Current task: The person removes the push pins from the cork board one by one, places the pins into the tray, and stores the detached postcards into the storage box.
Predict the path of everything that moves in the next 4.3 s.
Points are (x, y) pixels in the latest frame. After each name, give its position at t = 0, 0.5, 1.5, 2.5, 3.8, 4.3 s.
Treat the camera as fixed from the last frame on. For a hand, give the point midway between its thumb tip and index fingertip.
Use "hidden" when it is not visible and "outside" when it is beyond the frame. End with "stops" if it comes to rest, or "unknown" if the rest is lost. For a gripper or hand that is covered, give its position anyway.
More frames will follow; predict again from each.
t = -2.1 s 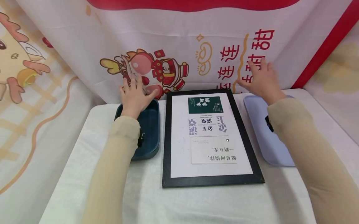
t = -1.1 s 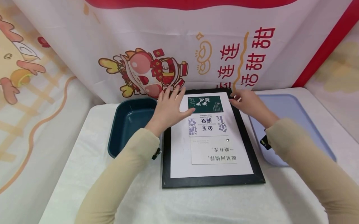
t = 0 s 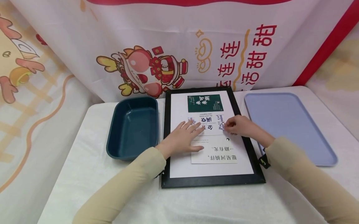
left hand: (201, 137) (203, 146) unknown
right hand: (222, 129) (224, 136) (225, 139) stops

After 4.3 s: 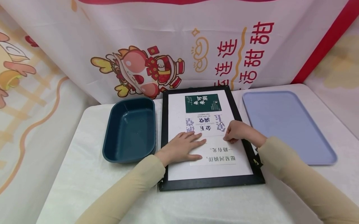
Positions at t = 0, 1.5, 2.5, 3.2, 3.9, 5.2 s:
small metal push pin: (225, 139) (227, 139) (227, 139) (227, 140) (227, 140) (241, 115)
right hand: (223, 140) (223, 141) (223, 140) (223, 139) (223, 140) (238, 112)

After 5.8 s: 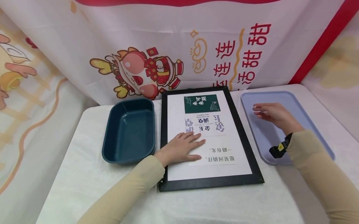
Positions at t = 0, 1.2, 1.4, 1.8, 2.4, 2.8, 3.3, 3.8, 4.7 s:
small metal push pin: (255, 110) (263, 113) (263, 113) (263, 113) (261, 114) (258, 113) stops
right hand: (252, 105) (260, 111) (260, 111) (260, 112) (261, 112) (261, 110) (244, 107) (232, 113) (229, 118)

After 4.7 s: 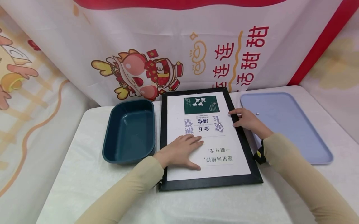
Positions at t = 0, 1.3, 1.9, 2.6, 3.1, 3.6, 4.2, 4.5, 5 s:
cream postcard with black text: (210, 151) (209, 151) (209, 151) (208, 144) (203, 134) (185, 115) (154, 112) (140, 113) (131, 118)
left hand: (200, 154) (198, 154) (198, 154) (198, 147) (192, 137) (174, 122) (149, 118) (138, 117) (130, 122)

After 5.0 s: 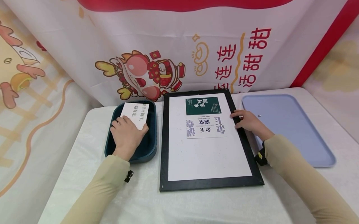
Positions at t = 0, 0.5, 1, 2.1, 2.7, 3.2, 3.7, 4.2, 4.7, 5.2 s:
cream postcard with black text: (134, 118) (136, 126) (139, 128) stops
left hand: (132, 122) (134, 128) (136, 132) (151, 116) (190, 122) (192, 128) stops

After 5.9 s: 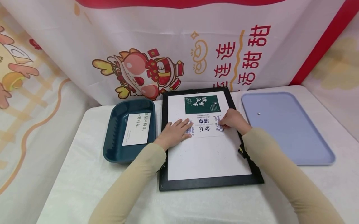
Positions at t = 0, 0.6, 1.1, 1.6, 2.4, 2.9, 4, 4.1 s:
small metal push pin: (219, 125) (219, 124) (218, 124) (215, 125) (215, 126) (217, 120) (228, 111) (229, 111)
right hand: (218, 125) (218, 124) (216, 123) (212, 125) (212, 126) (214, 120) (225, 108) (226, 107)

